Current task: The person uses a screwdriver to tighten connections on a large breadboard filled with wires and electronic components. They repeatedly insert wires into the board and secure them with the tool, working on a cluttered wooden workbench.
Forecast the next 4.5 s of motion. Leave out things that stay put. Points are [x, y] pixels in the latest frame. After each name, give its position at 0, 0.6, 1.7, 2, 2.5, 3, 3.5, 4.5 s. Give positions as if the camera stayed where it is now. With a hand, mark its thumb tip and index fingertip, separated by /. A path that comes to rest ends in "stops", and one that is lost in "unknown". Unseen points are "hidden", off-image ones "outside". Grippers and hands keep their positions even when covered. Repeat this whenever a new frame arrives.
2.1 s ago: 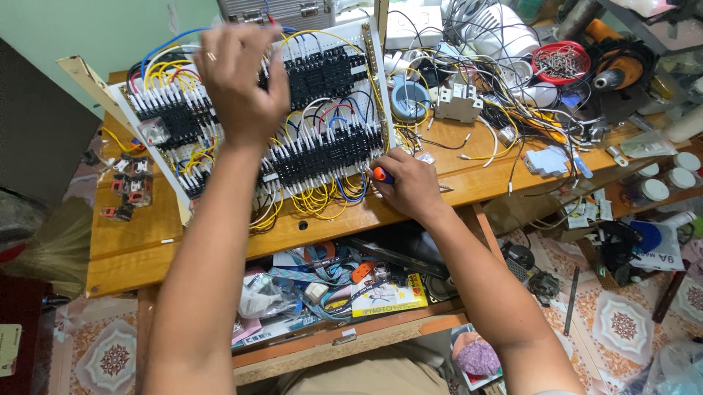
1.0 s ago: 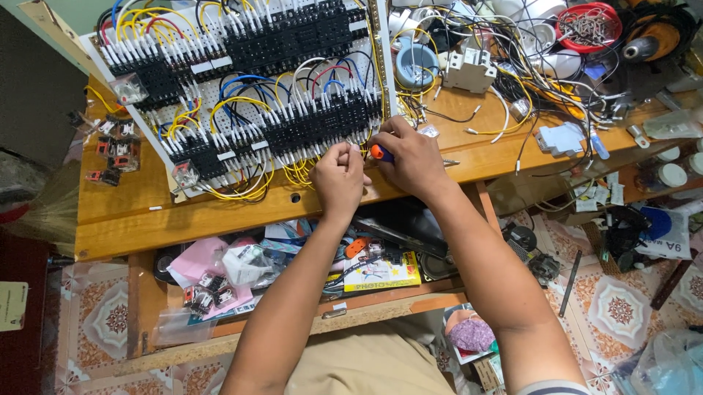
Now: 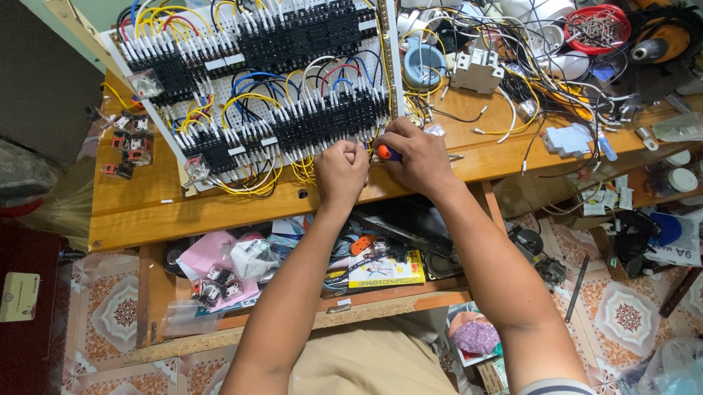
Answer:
orange and blue screwdriver: [392, 155] [392, 154] [415, 146] [408, 158] [395, 159] [396, 160] [406, 156] [393, 155]
right hand: [386, 156]/[381, 145] [386, 157]/[380, 144] [398, 146]/[396, 131] [390, 169]/[401, 145] [382, 168]/[387, 151] [383, 169]/[389, 153] [392, 162]/[401, 147] [384, 163]/[389, 149]

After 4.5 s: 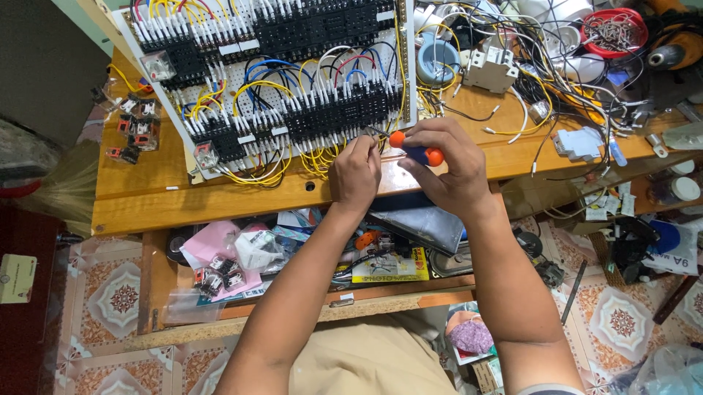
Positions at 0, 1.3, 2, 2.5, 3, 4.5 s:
orange and blue screwdriver: [411, 147] [391, 143] [386, 142] [393, 151] [470, 107] [419, 120]
right hand: [401, 155]/[406, 141] [398, 157]/[392, 143] [391, 153]/[397, 152] [386, 152]/[392, 140] [442, 99]/[446, 93] [401, 122]/[412, 98]

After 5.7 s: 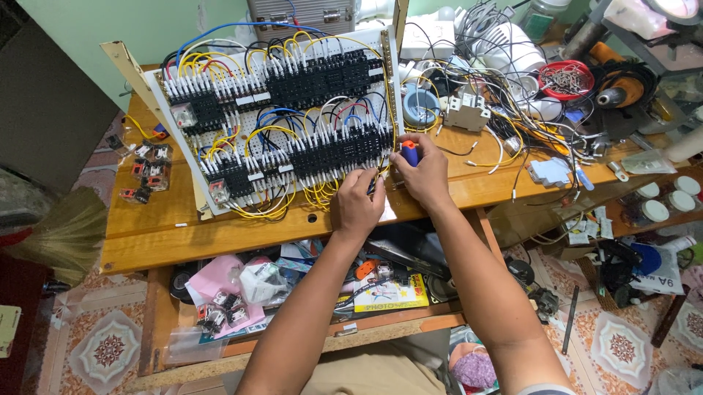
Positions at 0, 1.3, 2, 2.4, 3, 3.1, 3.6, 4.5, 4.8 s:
orange and blue screwdriver: [410, 155] [402, 157] [402, 157] [404, 159] [469, 139] [488, 131] [527, 134] [458, 144] [424, 137]
black jumper wire: [375, 182] [362, 190] stops
left hand: [380, 179]/[378, 171] [320, 44]/[320, 31] [290, 54]/[315, 50] [304, 42]/[316, 40] [338, 265]/[341, 249] [321, 296]/[325, 277] [307, 358]/[308, 336] [304, 343]/[300, 332] [309, 333]/[304, 331]
right hand: [393, 155]/[400, 137] [385, 160]/[390, 139] [386, 159]/[390, 140] [387, 160]/[392, 143] [450, 137]/[458, 120] [464, 128]/[473, 113] [508, 136]/[518, 125] [448, 152]/[449, 141] [414, 141]/[421, 130]

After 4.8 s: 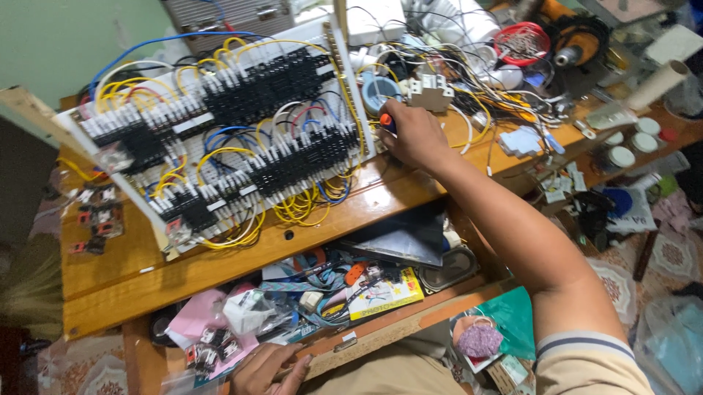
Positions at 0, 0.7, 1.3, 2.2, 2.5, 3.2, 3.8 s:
orange and blue screwdriver: [390, 125] [391, 119] [395, 113] [419, 149] [374, 197] [352, 214] [351, 218]
short black wire with white ferrules: hidden hidden hidden [366, 150] [331, 203] [326, 216] [327, 220]
left hand: [307, 352]/[302, 350] [311, 356]/[302, 347] [311, 355]/[303, 349] [294, 278]/[292, 270] [302, 208]/[305, 196] [318, 213]/[316, 209] [318, 218]/[318, 214]
right hand: [381, 131]/[385, 118] [381, 128]/[382, 116] [377, 131]/[380, 117] [389, 160]/[384, 150] [351, 204]/[344, 200] [332, 218]/[330, 213] [334, 225]/[336, 220]

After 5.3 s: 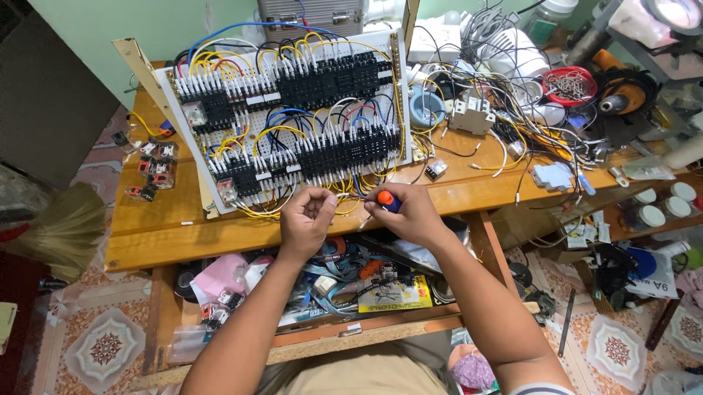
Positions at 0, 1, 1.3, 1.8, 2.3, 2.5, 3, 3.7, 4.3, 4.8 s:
orange and blue screwdriver: [389, 202] [388, 207] [387, 207] [395, 202] [422, 185] stops
short black wire with white ferrules: [351, 196] [357, 204] [357, 203] [361, 199] [332, 48] [339, 25] [344, 38] [344, 31] stops
left hand: [332, 197]/[332, 197] [347, 207]/[352, 206] [345, 206]/[350, 205] [347, 207]/[350, 201] [307, 69]/[308, 65] [320, 40]/[319, 35] [325, 44]/[324, 45] stops
right hand: [368, 207]/[367, 202] [366, 213]/[368, 206] [370, 212]/[373, 208] [375, 199]/[378, 195] [398, 175]/[402, 180] [398, 179]/[402, 181] stops

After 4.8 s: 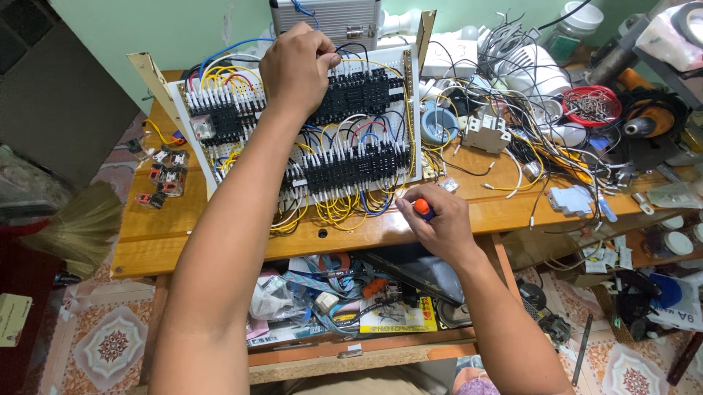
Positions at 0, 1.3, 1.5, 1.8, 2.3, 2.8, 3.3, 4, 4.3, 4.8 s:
orange and blue screwdriver: [424, 210] [421, 210] [420, 210] [419, 211] [419, 211] [443, 203] [398, 96] [371, 81] [351, 82] hidden
right hand: [398, 203]/[406, 205] [396, 204]/[405, 207] [395, 204]/[405, 207] [394, 205]/[403, 208] [394, 206]/[403, 208] [418, 202]/[418, 189] [396, 103]/[404, 90] [367, 80]/[367, 74] [366, 90]/[353, 80] [339, 84]/[342, 88]

